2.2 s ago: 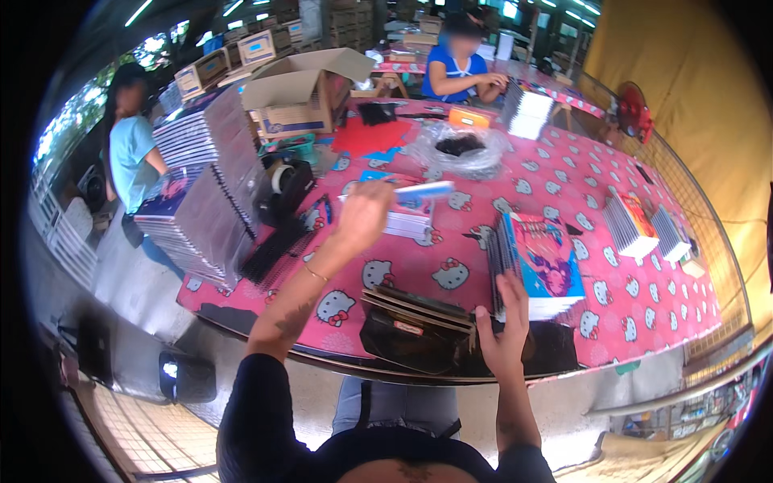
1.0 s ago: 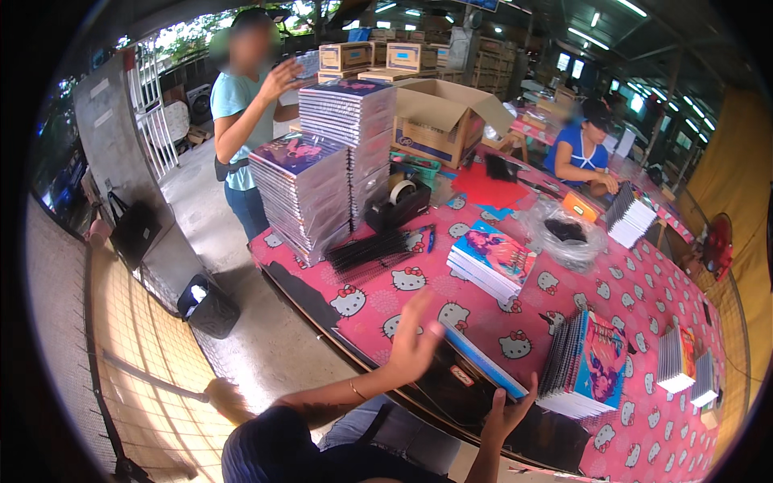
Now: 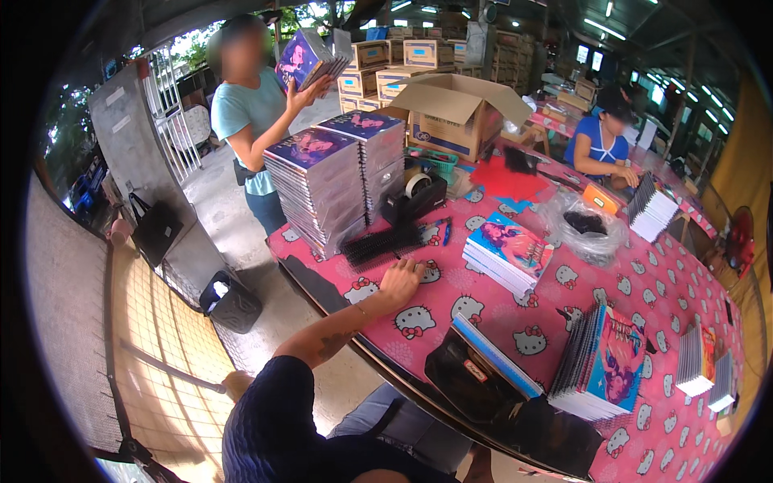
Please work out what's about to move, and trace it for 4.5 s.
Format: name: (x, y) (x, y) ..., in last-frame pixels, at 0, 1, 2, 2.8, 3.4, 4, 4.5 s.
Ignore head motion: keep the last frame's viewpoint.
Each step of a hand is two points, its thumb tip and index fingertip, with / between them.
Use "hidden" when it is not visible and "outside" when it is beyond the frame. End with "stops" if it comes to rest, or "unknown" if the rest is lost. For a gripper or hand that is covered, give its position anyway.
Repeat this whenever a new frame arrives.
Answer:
black spiral coil: (403, 261) (403, 277) (419, 311) (422, 317) (428, 316) (434, 319) (454, 322)
left hand: (416, 276)/(421, 264) (415, 282)/(418, 269) (446, 326)/(447, 315) (454, 329)/(453, 319) (462, 335)/(469, 322) (467, 367)/(472, 318) (466, 385)/(480, 338)
right hand: (479, 437)/(482, 439) (530, 389)/(580, 383) (467, 332)/(468, 327) (469, 333)/(470, 329) (475, 340)/(477, 331) (485, 337)/(485, 329) (502, 363)/(501, 350)

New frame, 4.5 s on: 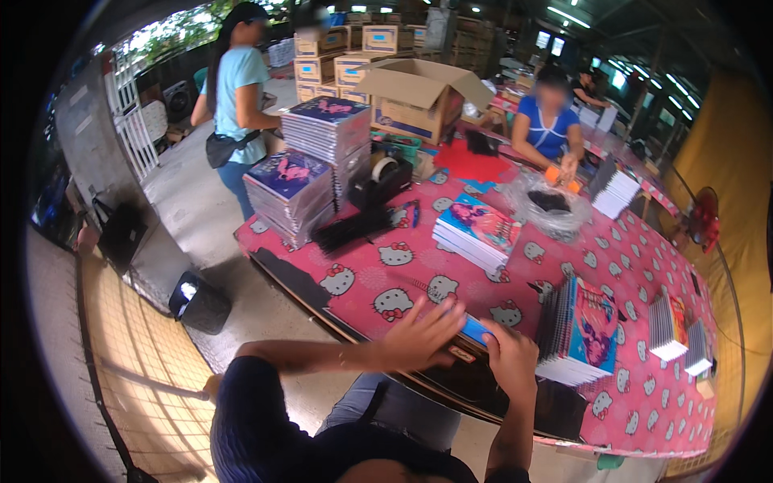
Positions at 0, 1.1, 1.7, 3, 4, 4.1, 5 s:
blue and pink Glam Girl notebook: (481, 332) (473, 335) (464, 328) (465, 325) (591, 326) stops
blue and pink Glam Girl notebook: (479, 225) (479, 225) (479, 225) (479, 225) (479, 225) (479, 225) (492, 328)
black spiral coil: (435, 302) (445, 310) (446, 309) (461, 316) (570, 316) stops
left hand: (452, 362)/(462, 316) (470, 360)/(489, 317) (481, 355)/(501, 311) (491, 351)/(494, 343) (551, 313)/(573, 315) (518, 266)/(535, 259) (512, 332)/(537, 318)
right hand: (486, 337)/(484, 325) (493, 350)/(509, 335) (490, 356)/(490, 345) (512, 352)/(516, 349) (615, 382)/(619, 370) (620, 401)/(625, 390) (507, 366)/(516, 356)

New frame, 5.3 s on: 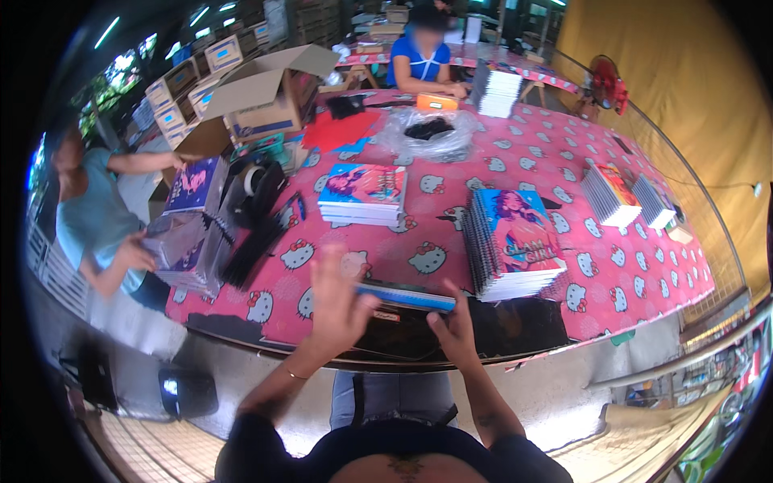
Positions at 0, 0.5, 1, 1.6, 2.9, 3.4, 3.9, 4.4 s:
blue and pink Glam Girl notebook: (405, 297) (423, 298) (423, 299) (422, 298) (413, 301) (414, 300) (404, 304) (396, 305)
black spiral coil: hidden hidden (324, 284) (332, 293) (349, 287) (366, 287) (377, 293) (374, 297)
left hand: (390, 312)/(387, 270) (284, 242)/(278, 239) (338, 279)/(340, 264) (358, 294)/(353, 282) (398, 323)/(384, 273) (404, 331)/(397, 284) (409, 349)/(405, 303) (413, 367)/(420, 327)
right hand: (427, 316)/(444, 282) (451, 309)/(460, 287) (372, 295)/(373, 286) (371, 294)/(375, 289) (410, 304)/(401, 290) (422, 307)/(423, 273) (429, 310)/(432, 296) (432, 315)/(434, 294)

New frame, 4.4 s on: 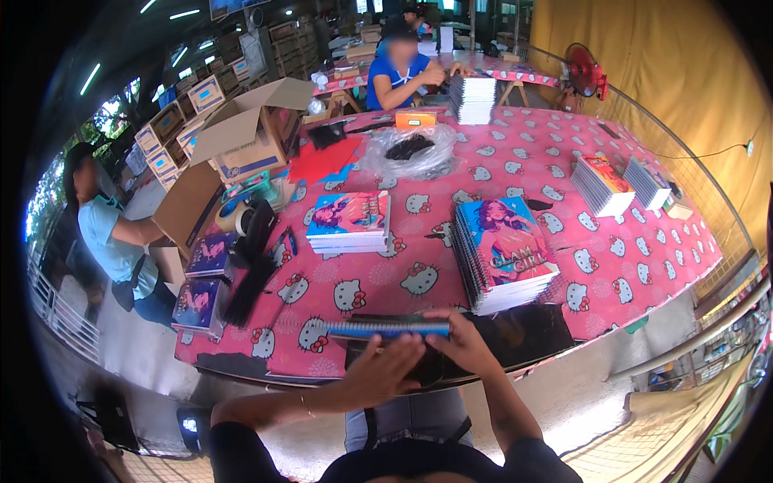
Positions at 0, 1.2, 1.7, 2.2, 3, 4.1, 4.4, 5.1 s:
blue and pink Glam Girl notebook: (389, 330) (378, 324) (378, 326) (378, 326) (500, 195) (511, 241) stops
blue and pink Glam Girl notebook: (349, 214) (349, 214) (349, 214) (349, 214) (349, 214) (348, 212) (409, 280) (407, 316)
black spiral coil: (367, 325) (367, 317) (371, 319) (373, 320) (485, 203) (476, 248) stops
left hand: (414, 388)/(415, 349) (432, 363)/(425, 320) (420, 336)/(418, 322) (415, 334)/(414, 319) (486, 148)/(480, 127) (341, 235)/(343, 226) (379, 259)/(392, 243) (407, 321)/(419, 303)
right hand: (426, 336)/(425, 315) (428, 333)/(429, 318) (438, 327)/(434, 323) (432, 329)/(434, 323) (522, 274)/(554, 239) (480, 292)/(492, 271) (449, 311)/(463, 278) (445, 337)/(448, 319)

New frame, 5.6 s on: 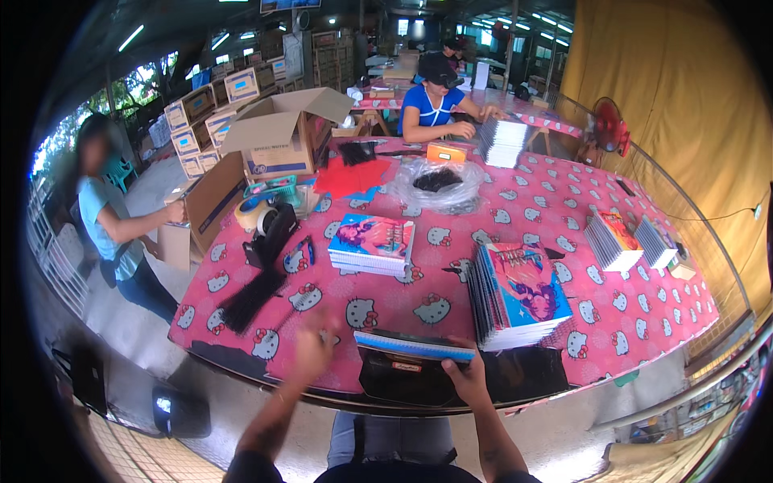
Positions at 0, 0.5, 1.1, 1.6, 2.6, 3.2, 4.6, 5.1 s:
black spiral coil: hidden (290, 300) (323, 337) (320, 336) (322, 334) stops
left hand: (325, 325)/(324, 313) (306, 310)/(301, 301) (344, 342)/(344, 330) (340, 340)/(342, 335) (345, 341)/(341, 334) (344, 339)/(344, 329) (354, 342)/(357, 322) (351, 343)/(348, 329)
right hand: (440, 362)/(450, 340) (426, 359)/(439, 329) (364, 338)/(365, 331) (361, 338)/(364, 331) (359, 338)/(363, 332) (359, 338)/(365, 334) (373, 342)/(371, 333) (353, 339)/(360, 332)

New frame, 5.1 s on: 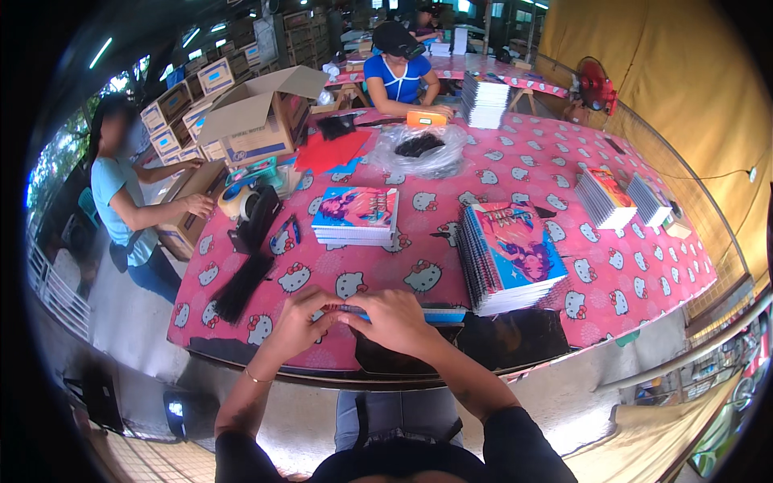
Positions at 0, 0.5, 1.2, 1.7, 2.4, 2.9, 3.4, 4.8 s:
blue and pink Glam Girl notebook: (405, 315) (404, 313) (404, 311) (408, 313) (400, 315) (397, 319) (384, 317) (379, 313)
black spiral coil: (314, 308) (313, 311) (316, 310) (319, 306) (326, 307) (347, 311) (343, 303) (371, 306)
left hand: (343, 319)/(339, 304) (342, 320)/(340, 303) (343, 318)/(344, 302) (384, 335)/(352, 295) (392, 342)/(378, 294) (406, 361)/(402, 317) (409, 335)/(399, 284) (419, 325)/(417, 314)
right hand: (345, 315)/(351, 307) (354, 319)/(352, 303) (357, 309)/(356, 296) (384, 313)/(382, 304) (408, 317)/(402, 305) (428, 324)/(429, 308) (421, 326)/(415, 316) (434, 317)/(438, 313)

